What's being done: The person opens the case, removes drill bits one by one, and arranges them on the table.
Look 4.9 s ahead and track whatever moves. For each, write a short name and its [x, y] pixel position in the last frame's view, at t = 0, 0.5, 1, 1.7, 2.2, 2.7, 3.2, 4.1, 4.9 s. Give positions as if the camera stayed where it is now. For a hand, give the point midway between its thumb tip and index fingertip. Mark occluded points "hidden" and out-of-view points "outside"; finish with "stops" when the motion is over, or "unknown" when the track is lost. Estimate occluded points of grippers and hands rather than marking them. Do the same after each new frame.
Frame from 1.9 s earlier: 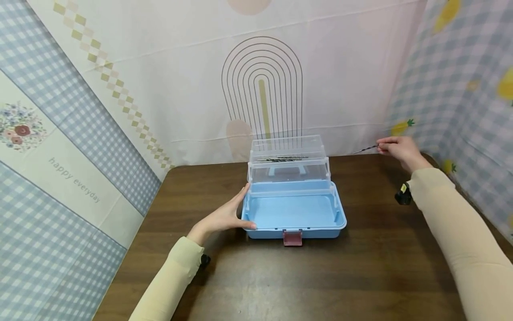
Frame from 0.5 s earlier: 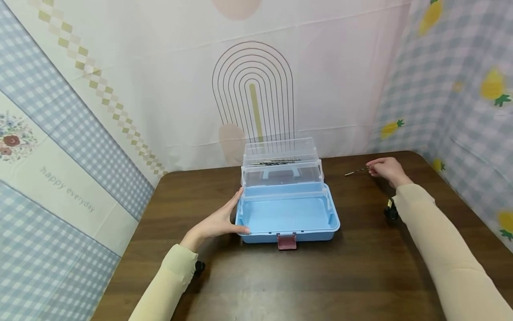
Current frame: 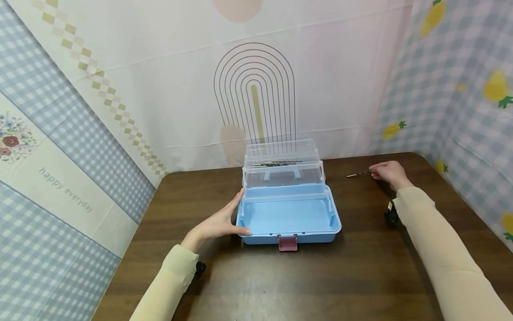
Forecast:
right hand: [374, 169] [374, 172] [373, 173] [373, 174] [373, 174] [373, 174] [376, 169] [349, 137] [316, 136]

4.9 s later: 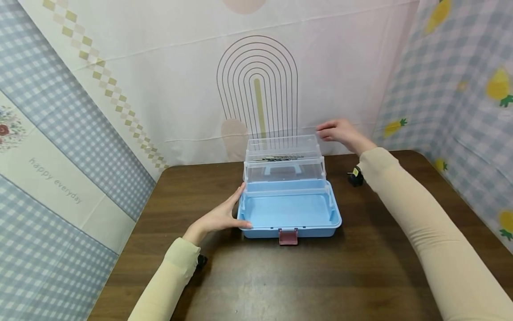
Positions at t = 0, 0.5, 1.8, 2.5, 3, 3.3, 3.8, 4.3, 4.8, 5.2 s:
right hand: [318, 132] [309, 139] [302, 152] [301, 155] [301, 156] [301, 157] [301, 156] [301, 156] [302, 152] [303, 151]

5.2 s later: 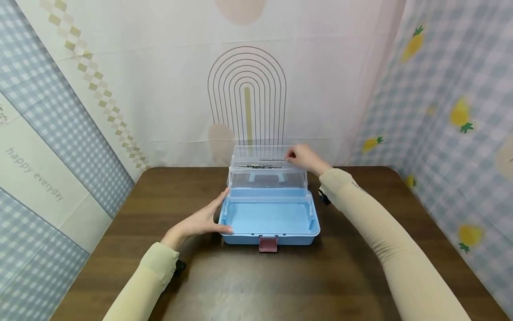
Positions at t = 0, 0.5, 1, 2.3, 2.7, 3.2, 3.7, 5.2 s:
thin silver drill bit: [273, 160] [277, 156] [284, 152] [308, 153] [316, 157] [322, 162] [327, 168] [335, 187]
right hand: [287, 160] [291, 156] [299, 152] [322, 154] [331, 158] [337, 163] [341, 170] [349, 188]

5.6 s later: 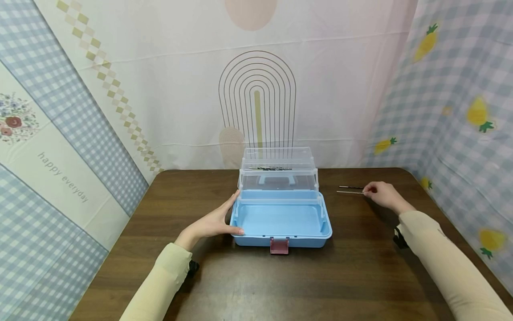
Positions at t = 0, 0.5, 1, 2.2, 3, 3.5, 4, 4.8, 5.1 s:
right hand: [365, 193] [367, 195] [367, 196] [367, 196] [367, 189] [355, 172] [329, 157] [301, 160] [296, 167]

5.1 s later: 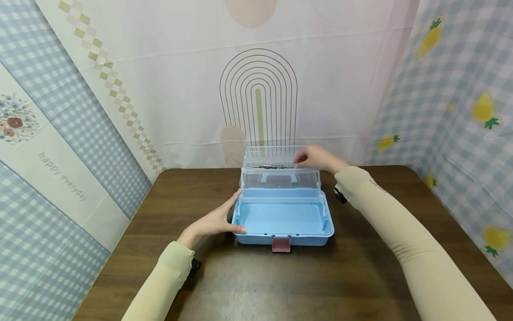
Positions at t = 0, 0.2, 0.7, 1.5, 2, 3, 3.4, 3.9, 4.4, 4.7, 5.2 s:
long silver drill bit: hidden hidden hidden [279, 164] [278, 162] [320, 150] [344, 154] [354, 170] [358, 184] [360, 192] [363, 199]
right hand: [297, 165] [295, 166] [293, 166] [292, 163] [292, 159] [335, 145] [359, 148] [370, 165] [374, 180] [376, 188] [379, 194]

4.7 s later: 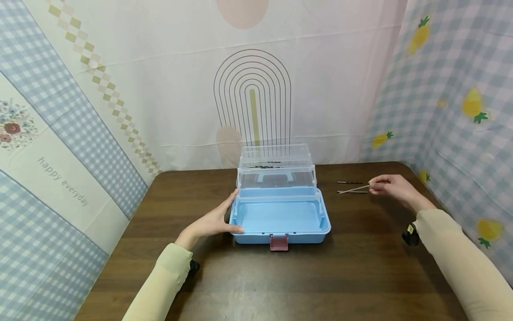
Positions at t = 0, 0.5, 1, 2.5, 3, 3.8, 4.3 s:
long silver drill bit: [355, 189] [359, 196] [360, 200] stops
right hand: [371, 184] [374, 191] [377, 197] [377, 199] [384, 188] [379, 157] [356, 137]

